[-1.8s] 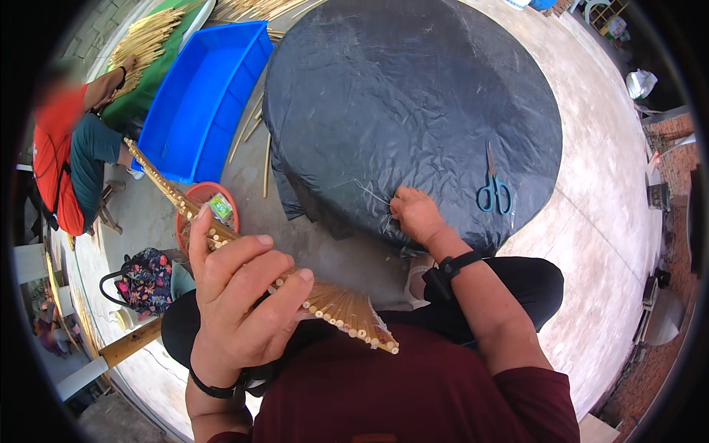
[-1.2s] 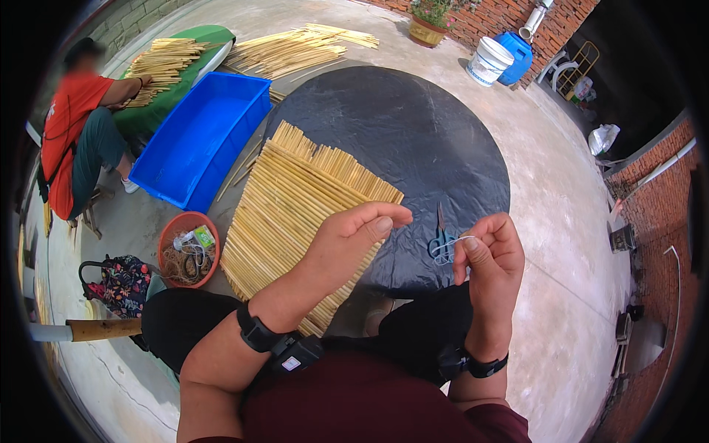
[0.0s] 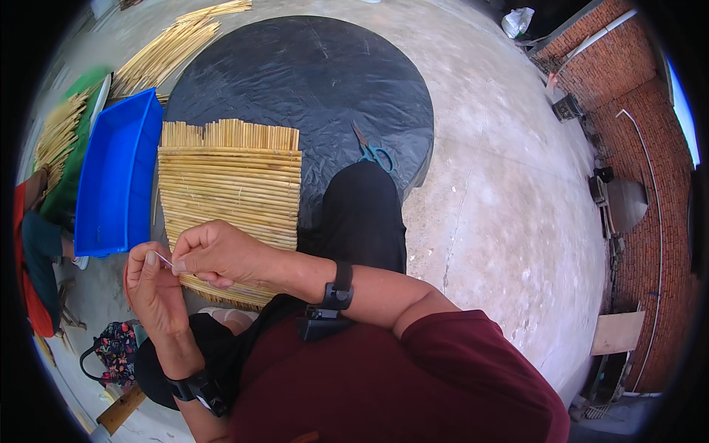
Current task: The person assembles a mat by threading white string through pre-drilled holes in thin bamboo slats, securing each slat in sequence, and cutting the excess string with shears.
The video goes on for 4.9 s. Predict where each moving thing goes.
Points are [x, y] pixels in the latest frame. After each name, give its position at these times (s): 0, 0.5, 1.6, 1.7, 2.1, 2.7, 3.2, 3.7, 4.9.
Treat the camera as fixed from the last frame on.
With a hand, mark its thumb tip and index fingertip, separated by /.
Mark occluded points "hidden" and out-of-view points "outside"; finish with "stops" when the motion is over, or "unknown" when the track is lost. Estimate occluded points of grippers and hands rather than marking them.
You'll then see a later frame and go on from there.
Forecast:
white string: [164, 260] [181, 248] [193, 263] [194, 264] [200, 248] [200, 253] [209, 252] [219, 243] [253, 226]
left hand: [150, 252]/[152, 247] [181, 259]/[177, 256] [178, 252]/[181, 248] [178, 253]/[181, 250] [190, 259]/[197, 260] [203, 259]/[206, 260] [204, 260]/[204, 257] [212, 255]/[216, 257] [249, 241]/[249, 236]
right hand: [174, 266]/[179, 274] [197, 270]/[173, 243] [211, 264]/[207, 265] [214, 270]/[211, 271] [211, 234]/[206, 230] [210, 257]/[206, 252] [217, 252]/[212, 248] [223, 237]/[222, 237] [261, 226]/[263, 223]

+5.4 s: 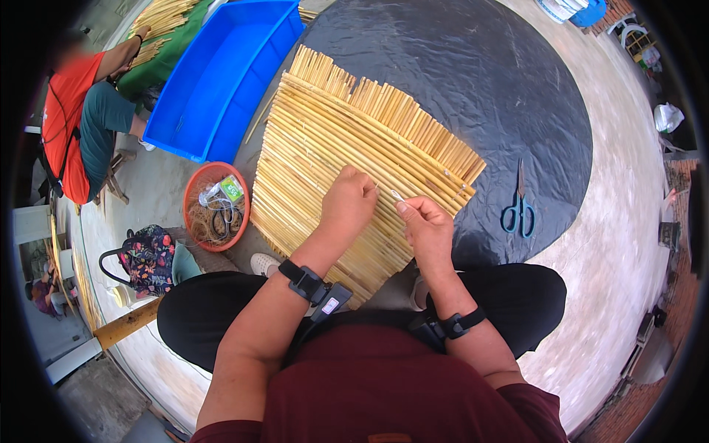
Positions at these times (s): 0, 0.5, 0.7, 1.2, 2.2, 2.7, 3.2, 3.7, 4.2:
white string: [395, 196] [387, 194] [387, 188] [380, 192] [373, 199] [373, 197] [385, 203] [372, 208] [379, 189]
left hand: [378, 193]/[369, 194] [371, 188]/[378, 185] [369, 191]/[371, 170] [371, 198]/[371, 163] [369, 200]/[376, 180] [365, 184]/[366, 180] [361, 167]/[358, 167] [361, 203]/[369, 207] [376, 197]/[383, 202]
right hand: [400, 207]/[397, 211] [392, 203]/[391, 210] [392, 196]/[393, 206] [383, 198]/[385, 208] [377, 207]/[381, 217] [378, 210]/[384, 220] [396, 226]/[397, 233] [384, 255]/[387, 253] [392, 200]/[397, 182]

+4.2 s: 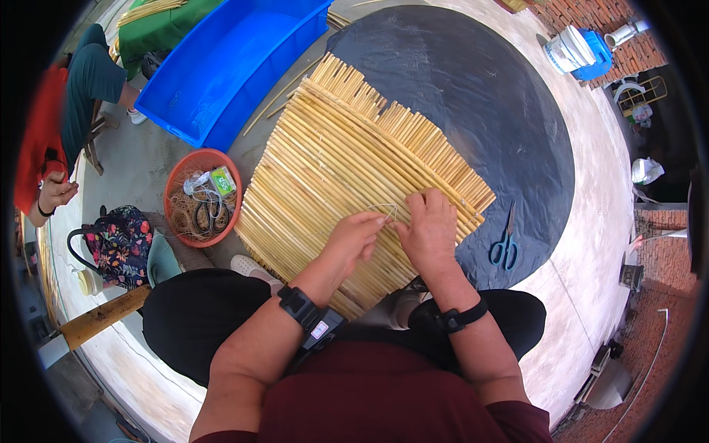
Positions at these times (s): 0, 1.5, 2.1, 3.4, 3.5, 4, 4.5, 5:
left hand: [383, 217]/[388, 223] [385, 217]/[386, 222] [382, 210]/[382, 218] [366, 205]/[372, 209] [376, 207]/[379, 209] [388, 208]/[383, 208] [379, 208]/[376, 214] [386, 209]/[383, 213]
right hand: [399, 223]/[409, 207] [405, 205]/[410, 206] [405, 209]/[411, 212] [409, 213]/[416, 220] [409, 216]/[416, 223] [405, 224]/[411, 228] [404, 217]/[410, 217] [396, 217]/[404, 221]

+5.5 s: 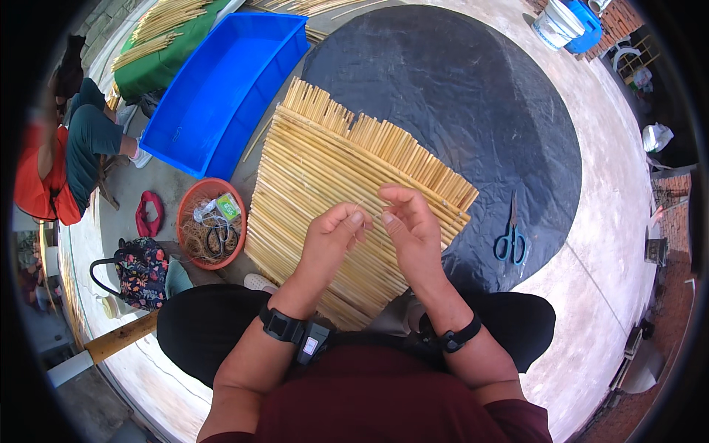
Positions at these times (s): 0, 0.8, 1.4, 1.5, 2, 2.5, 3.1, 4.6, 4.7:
white string: [379, 216] [364, 263] [382, 275] [383, 271] [368, 261] [362, 259] [380, 267] [394, 251] [389, 253]
left hand: [361, 215]/[368, 223] [321, 270]/[304, 217] [369, 281]/[369, 273] [375, 279]/[375, 274] [366, 270]/[362, 266] [355, 253]/[358, 257] [376, 276]/[376, 284] [365, 251]/[358, 242] [368, 253]/[361, 244]
right hand: [387, 214]/[386, 195] [374, 273]/[374, 277] [391, 276]/[388, 281] [400, 271]/[391, 277] [377, 283]/[371, 254] [378, 276]/[376, 275] [390, 271]/[392, 265] [404, 252]/[406, 247] [401, 253]/[402, 248]

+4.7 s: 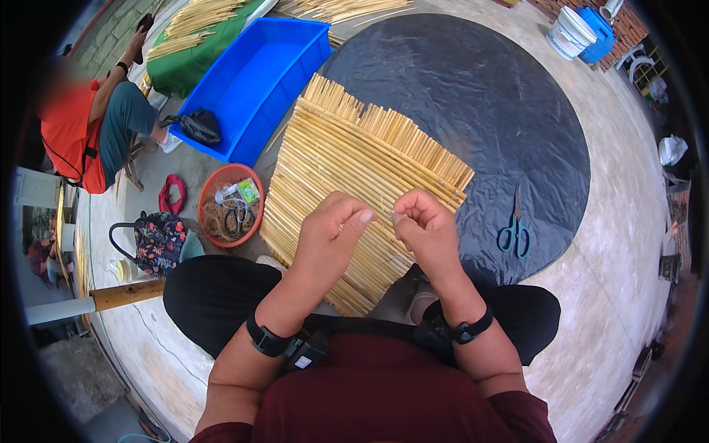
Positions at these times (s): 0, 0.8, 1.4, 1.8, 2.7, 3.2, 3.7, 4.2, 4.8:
white string: [384, 215] [389, 215] [397, 200] [394, 201] [386, 200] [381, 200] [379, 209] [375, 205] [393, 202]
left hand: [364, 212]/[359, 205] [351, 210]/[356, 197] [385, 203]/[386, 198] [386, 203]/[388, 199] [383, 206]/[384, 197] [368, 189]/[367, 190] [364, 189]/[361, 190] [365, 201]/[366, 207] [378, 201]/[376, 204]
right hand: [395, 217]/[396, 212] [396, 217]/[399, 220] [406, 202]/[405, 206] [401, 198]/[400, 203] [394, 203]/[398, 204] [395, 212]/[401, 217] [387, 226]/[389, 235] [395, 222]/[395, 229] [416, 207]/[410, 204]

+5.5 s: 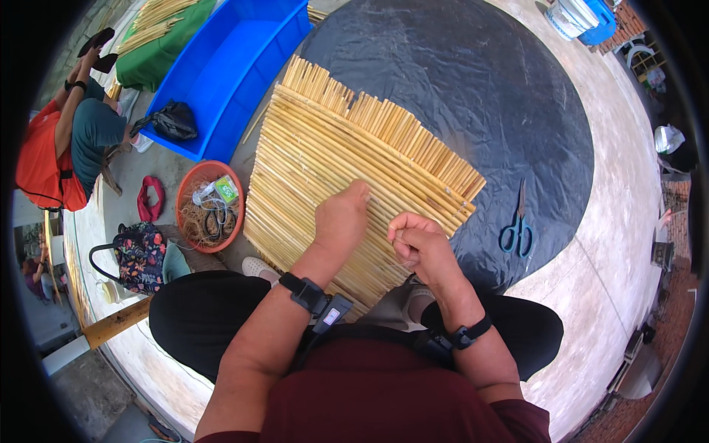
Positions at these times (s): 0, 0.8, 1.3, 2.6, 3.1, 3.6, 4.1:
white string: [379, 216] [389, 204] [395, 203] [379, 208] [373, 204] [370, 204] [378, 192]
left hand: [365, 195]/[360, 195] [366, 211]/[358, 203] [377, 208]/[378, 197] [365, 215]/[374, 213] [364, 212]/[370, 211] [359, 207]/[363, 199] [368, 193]/[368, 195]
right hand: [396, 237]/[387, 235] [425, 215]/[420, 212] [419, 217]/[415, 216] [400, 224]/[393, 213] [413, 214]/[408, 205] [508, 232]/[526, 220] [510, 227]/[523, 217]

